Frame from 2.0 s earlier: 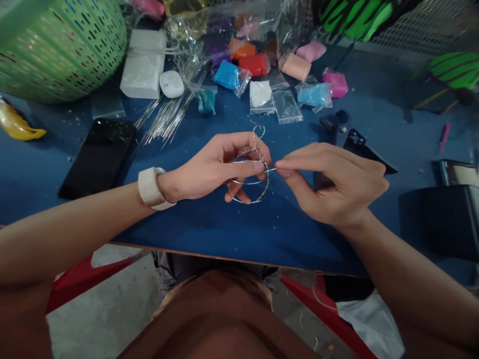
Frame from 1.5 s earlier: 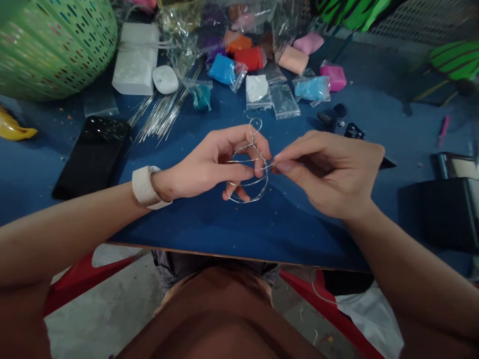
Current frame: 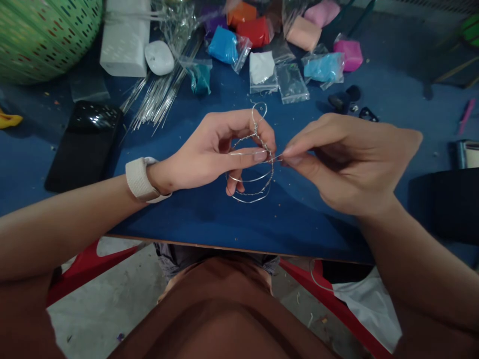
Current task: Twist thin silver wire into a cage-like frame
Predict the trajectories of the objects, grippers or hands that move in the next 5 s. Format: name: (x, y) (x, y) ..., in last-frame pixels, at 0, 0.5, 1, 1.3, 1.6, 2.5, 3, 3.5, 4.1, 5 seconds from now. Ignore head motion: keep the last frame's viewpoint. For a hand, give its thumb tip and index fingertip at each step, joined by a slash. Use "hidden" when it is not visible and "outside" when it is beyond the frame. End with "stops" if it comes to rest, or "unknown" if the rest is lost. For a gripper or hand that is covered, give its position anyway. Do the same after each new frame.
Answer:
silver wire cage frame: (251, 167) (254, 167) (257, 165) (255, 167) (253, 169) (248, 176) (248, 179) (248, 170) (248, 173) (248, 162)
left hand: (279, 157)/(269, 154) (278, 160)/(274, 157) (279, 161)/(280, 151) (286, 159)/(274, 152) (285, 165)/(269, 157) (285, 171)/(268, 161) (284, 174)/(269, 164) (289, 175)/(269, 155) (283, 168)/(275, 159) (279, 166)/(263, 150)
right hand: (285, 151)/(282, 160) (286, 148)/(283, 153) (280, 156)/(287, 148) (279, 155)/(283, 152) (281, 160)/(273, 165) (276, 170)/(273, 180) (275, 179)/(264, 186) (276, 165)/(270, 171) (257, 170)/(269, 174) (267, 153)/(265, 165)

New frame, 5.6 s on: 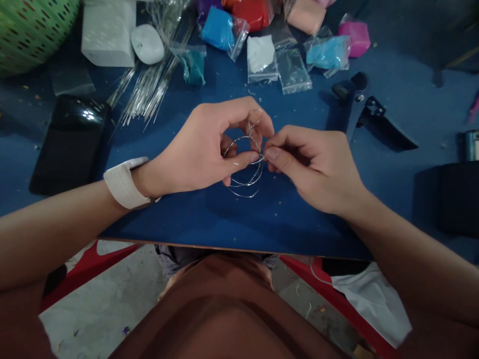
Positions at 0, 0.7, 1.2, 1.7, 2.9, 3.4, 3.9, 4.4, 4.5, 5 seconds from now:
silver wire cage frame: (245, 162) (274, 146) (267, 139) (258, 150) (260, 106) (261, 105) (264, 103) (259, 110) stops
left hand: (270, 159)/(272, 144) (254, 118)/(258, 120) (282, 124)/(253, 116) (283, 143)/(280, 143) (267, 145)/(274, 145) (264, 140)/(268, 149) (258, 142)/(273, 145) (262, 135)/(264, 144) stops
right hand: (256, 152)/(268, 166) (295, 121)/(292, 140) (299, 126)/(287, 143) (284, 140)/(280, 156) (285, 141)/(274, 151) (284, 141)/(272, 157) (279, 136)/(272, 152) (281, 132)/(274, 149) (278, 134)/(273, 149) (281, 131)/(278, 146)

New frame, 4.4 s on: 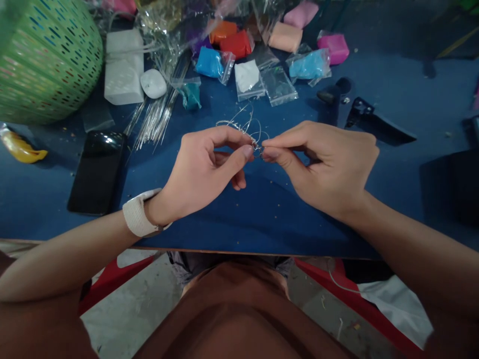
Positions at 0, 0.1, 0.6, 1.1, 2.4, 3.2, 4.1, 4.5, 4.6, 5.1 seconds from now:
silver wire cage frame: (244, 128) (243, 129) (241, 127) (249, 151) (258, 175) (255, 164) (240, 126) (247, 150) (248, 143) (247, 133)
left hand: (251, 146)/(253, 154) (251, 148)/(254, 156) (251, 149)/(254, 157) (267, 153)/(254, 168) (253, 161)/(251, 168) (256, 162)/(259, 165) (242, 151)/(245, 161) (246, 148)/(249, 155) (248, 148)/(252, 151) (260, 158)/(258, 141)
right hand: (265, 143)/(260, 158) (263, 145)/(260, 158) (261, 144)/(263, 156) (271, 153)/(261, 161) (263, 156)/(264, 162) (269, 152)/(265, 162) (264, 153)/(266, 161) (264, 148)/(265, 155) (265, 146)/(266, 152) (261, 146)/(268, 158)

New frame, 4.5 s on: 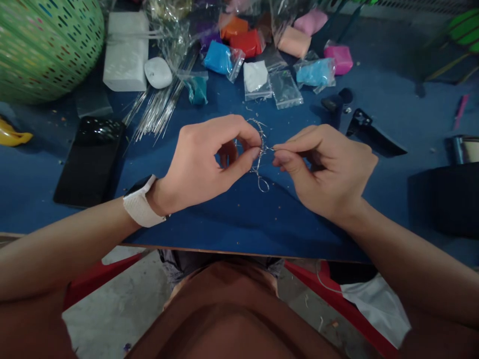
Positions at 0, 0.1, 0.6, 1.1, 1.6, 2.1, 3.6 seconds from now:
silver wire cage frame: (256, 150) (258, 143) (258, 133) (265, 130) (261, 139) (258, 149) (257, 128)
left hand: (255, 148)/(258, 155) (257, 148)/(262, 151) (269, 159)/(269, 142) (264, 158)/(264, 158) (264, 164)/(260, 164) (267, 153)/(263, 164) (254, 149)/(263, 159)
right hand: (275, 149)/(273, 156) (276, 147)/(274, 154) (271, 147)/(277, 159) (259, 158)/(272, 167) (262, 163)/(272, 168) (265, 166)/(271, 167) (269, 159)/(274, 163)

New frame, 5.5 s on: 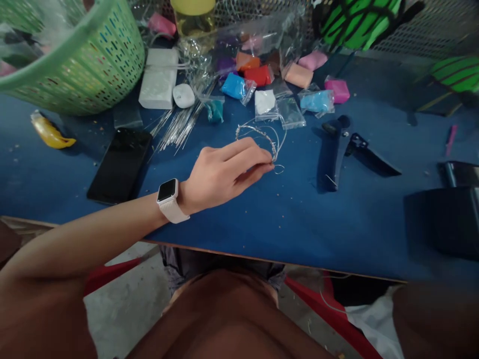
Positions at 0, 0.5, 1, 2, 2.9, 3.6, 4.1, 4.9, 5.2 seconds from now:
silver wire cage frame: (261, 140) (260, 141) (258, 136) (271, 144) (258, 146) (269, 152) (266, 157) (276, 173) (275, 169)
left hand: (269, 165)/(265, 167) (269, 166)/(264, 168) (265, 162)/(264, 162) (267, 161)/(265, 172) (264, 165)/(267, 173) (262, 170)/(276, 173) (265, 167)/(273, 175) (274, 177)/(275, 187) (262, 175)/(274, 170)

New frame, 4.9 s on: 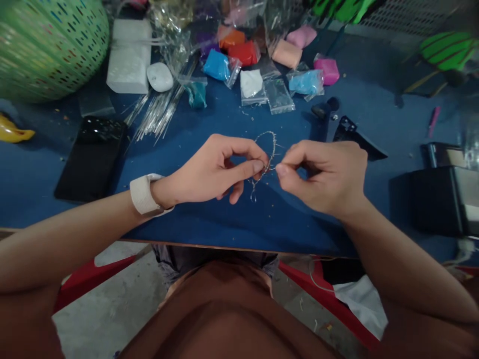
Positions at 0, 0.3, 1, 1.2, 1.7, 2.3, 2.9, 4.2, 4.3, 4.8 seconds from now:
silver wire cage frame: (264, 160) (263, 156) (251, 161) (248, 163) (244, 167) (261, 159) (263, 166) (253, 147) (256, 148) (260, 151)
black smartphone: (91, 159) (91, 159) (92, 147) (97, 159) (92, 161) stops
left hand: (262, 165)/(263, 175) (249, 162)/(262, 156) (119, 156)/(83, 122) (90, 149)/(65, 124) (96, 141)/(72, 119) (237, 147)/(256, 144) (256, 156)/(269, 149) (256, 156)/(261, 155) (258, 161)/(259, 157) (254, 160)/(264, 157)
right hand: (270, 167)/(287, 183) (276, 147)/(283, 170) (266, 155)/(275, 174) (264, 157)/(271, 176) (257, 161)/(268, 179) (274, 139)/(291, 167) (266, 147)/(276, 170) (260, 150)/(279, 176) (260, 150)/(279, 178) (268, 159)/(282, 184)

